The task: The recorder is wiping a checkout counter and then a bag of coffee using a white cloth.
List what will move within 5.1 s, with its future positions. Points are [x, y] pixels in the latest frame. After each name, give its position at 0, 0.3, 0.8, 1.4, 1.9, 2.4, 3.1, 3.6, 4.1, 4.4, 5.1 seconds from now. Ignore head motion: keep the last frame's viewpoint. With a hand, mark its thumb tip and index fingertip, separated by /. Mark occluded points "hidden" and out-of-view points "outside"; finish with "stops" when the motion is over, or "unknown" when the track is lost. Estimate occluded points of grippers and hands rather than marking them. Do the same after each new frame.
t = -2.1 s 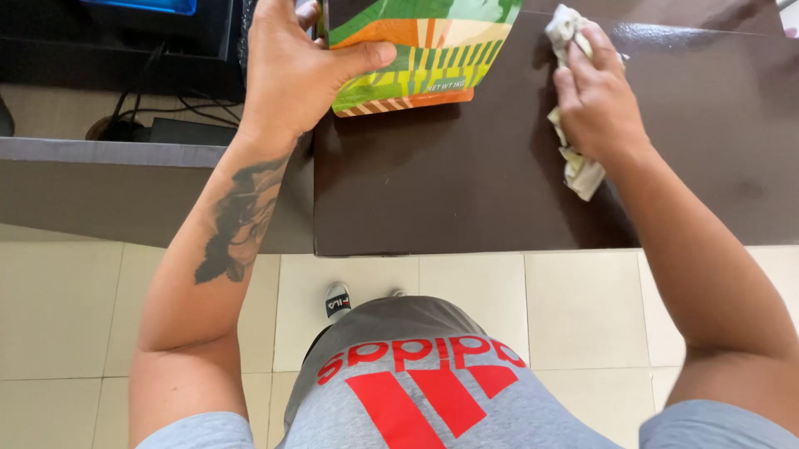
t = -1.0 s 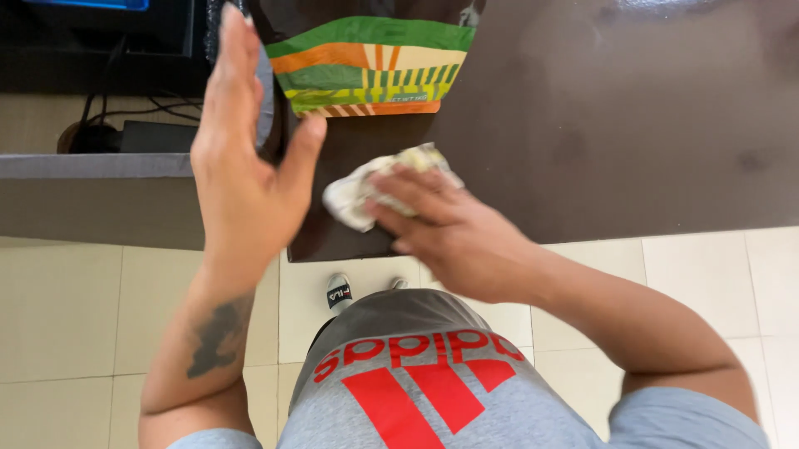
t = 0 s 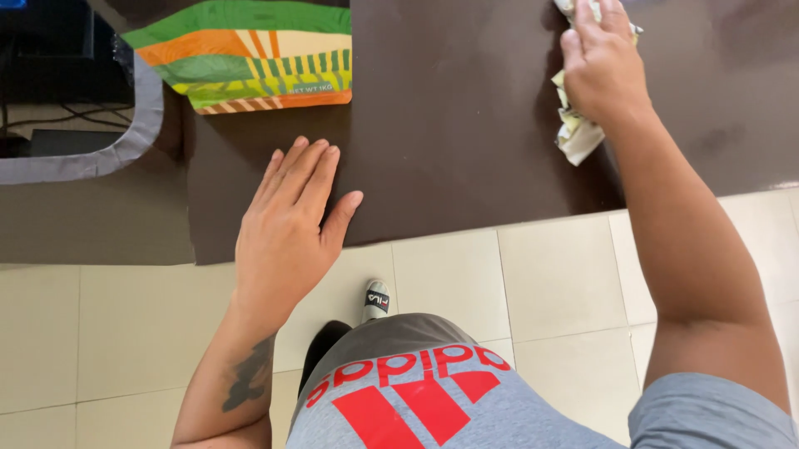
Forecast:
white cloth with yellow trim: [587, 77] [528, 132] [301, 317] [351, 205] [316, 192] [501, 141] [496, 167] [521, 72] outside [520, 26] [581, 128]
left hand: [354, 193]/[331, 152] [353, 217]/[340, 174] [271, 302]/[242, 252] [289, 224]/[268, 178] [306, 238]/[288, 197] [472, 167]/[486, 112] [472, 204]/[472, 146] [479, 92]/[480, 52] outside [486, 48]/[477, 10] [545, 152]/[546, 107]
right hand: [568, 33]/[577, 3] [500, 114]/[515, 75] [290, 327]/[254, 295] [410, 156]/[421, 147] [323, 230]/[295, 186] [503, 167]/[490, 129] [496, 201]/[483, 156] [529, 99]/[506, 58] [516, 4]/outside [528, 56]/[507, 9] [580, 162]/[563, 118]

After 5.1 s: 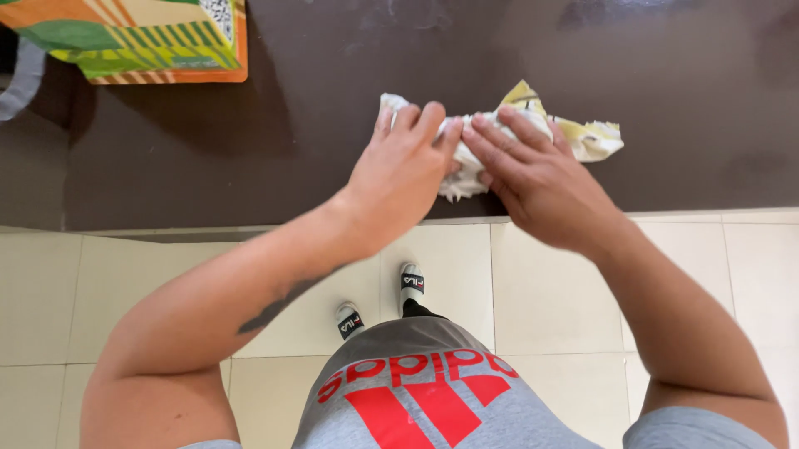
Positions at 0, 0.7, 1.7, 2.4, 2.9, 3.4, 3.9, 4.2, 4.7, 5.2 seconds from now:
white cloth with yellow trim: [487, 141] outside [381, 196] [548, 28] outside [559, 100] [636, 105] [617, 92] outside [605, 58]
left hand: [451, 163]/[455, 116] outside [338, 220]/[340, 183] [503, 46]/[510, 10] [494, 8]/outside [520, 122]/[525, 88] [588, 126]/[599, 87] [568, 111]/[580, 68] [561, 11]/outside [563, 78]/[572, 37]
right hand: [486, 176]/[467, 129] [503, 7]/outside [382, 229]/[356, 185] [547, 58]/[529, 11] [541, 22]/outside [558, 134]/[545, 86] [632, 138]/[617, 94] [616, 121]/[597, 75] [602, 17]/outside [605, 90]/[594, 39]

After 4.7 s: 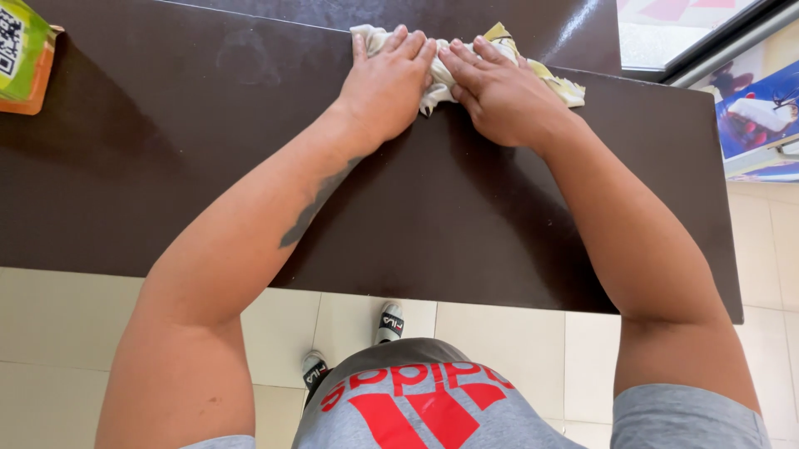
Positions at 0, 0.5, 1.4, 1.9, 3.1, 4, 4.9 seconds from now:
white cloth with yellow trim: [457, 70] [446, 135] [493, 234] [523, 98] [542, 286] [602, 91] [603, 277]
left hand: [427, 82]/[430, 42] [410, 148]/[419, 109] [450, 242]/[469, 199] [481, 114]/[490, 74] [489, 302]/[513, 260] [563, 100]/[574, 63] [544, 302]/[574, 257]
right hand: [455, 93]/[441, 50] [440, 167]/[433, 116] [486, 261]/[476, 214] [522, 125]/[506, 82] [533, 323]/[523, 277] [608, 114]/[595, 72] [591, 320]/[589, 269]

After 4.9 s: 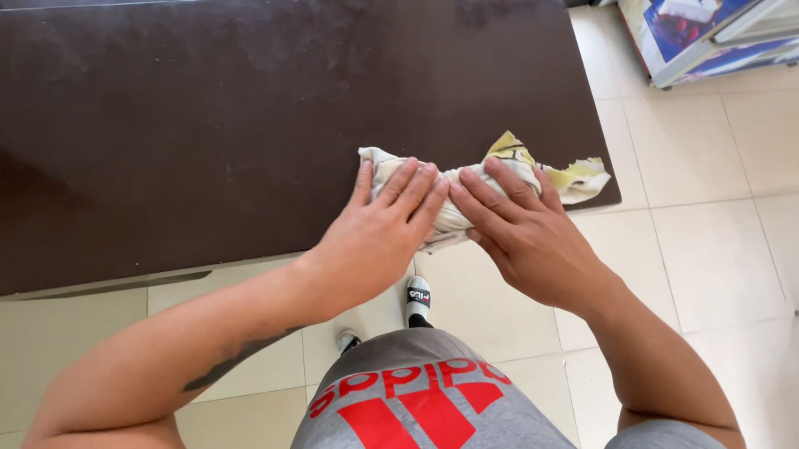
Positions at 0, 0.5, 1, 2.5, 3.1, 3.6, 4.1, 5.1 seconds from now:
white cloth with yellow trim: [468, 190] [512, 105] [492, 0] [80, 250] [52, 260] [97, 259] [32, 262] [208, 241]
left hand: [420, 228]/[437, 176] [485, 130]/[499, 86] [474, 19]/outside [36, 277]/[22, 262] outside [60, 296]/[48, 265] [5, 294]/outside [170, 269]/[170, 236]
right hand: [470, 235]/[453, 185] [531, 138]/[512, 92] [516, 18]/outside [124, 290]/[56, 266] [47, 307]/outside [99, 289]/[87, 278] [37, 291]/[7, 266] [202, 268]/[182, 247]

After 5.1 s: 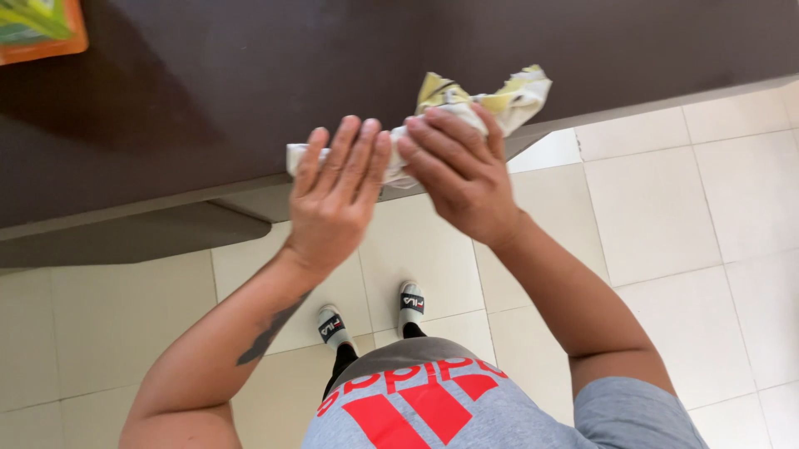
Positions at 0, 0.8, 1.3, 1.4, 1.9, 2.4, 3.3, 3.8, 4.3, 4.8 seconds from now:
white cloth with yellow trim: [418, 135] [469, 133] [203, 176] [190, 182] [145, 135] [184, 109] [201, 61] [207, 46] [244, 64] [276, 80]
left hand: [370, 171]/[380, 133] [408, 159]/[430, 113] [172, 210]/[158, 165] [143, 210]/[150, 179] [44, 128]/[105, 132] [123, 137]/[115, 109] outside [202, 48]/outside unknown
right hand: [409, 165]/[403, 139] [448, 155]/[453, 117] [240, 206]/[174, 173] [254, 195]/[166, 176] [140, 66]/[158, 66] [243, 113]/[227, 97] [226, 54]/outside outside unknown

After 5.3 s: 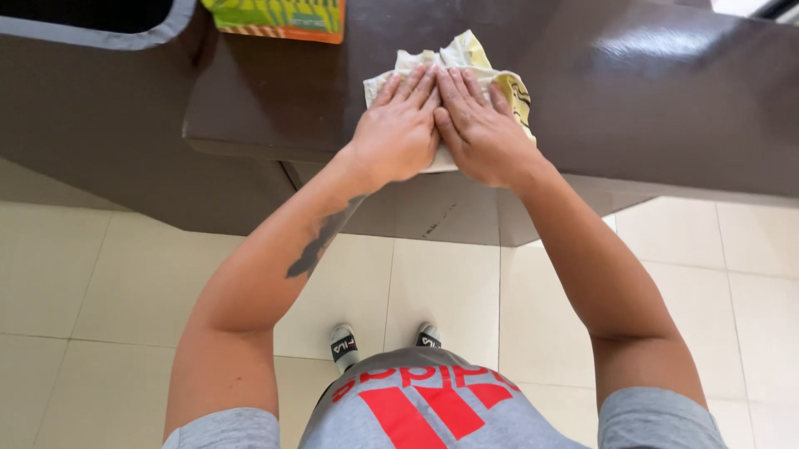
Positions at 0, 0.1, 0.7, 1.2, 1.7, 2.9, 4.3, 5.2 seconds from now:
white cloth with yellow trim: [447, 102] [430, 105] [270, 104] [445, 104] [520, 104] [620, 134] [474, 129] [576, 111]
left hand: [435, 123]/[437, 79] [419, 133]/[423, 83] [210, 106]/[219, 66] [481, 123]/[466, 84] [543, 124]/[527, 83] [638, 174]/[621, 125] [503, 170]/[476, 114] [599, 112]/[569, 73]
right hand: [439, 116]/[443, 73] [415, 127]/[426, 77] [210, 130]/[224, 59] [427, 159]/[419, 95] [477, 158]/[480, 84] [571, 191]/[592, 122] [440, 182]/[444, 129] [542, 156]/[536, 96]

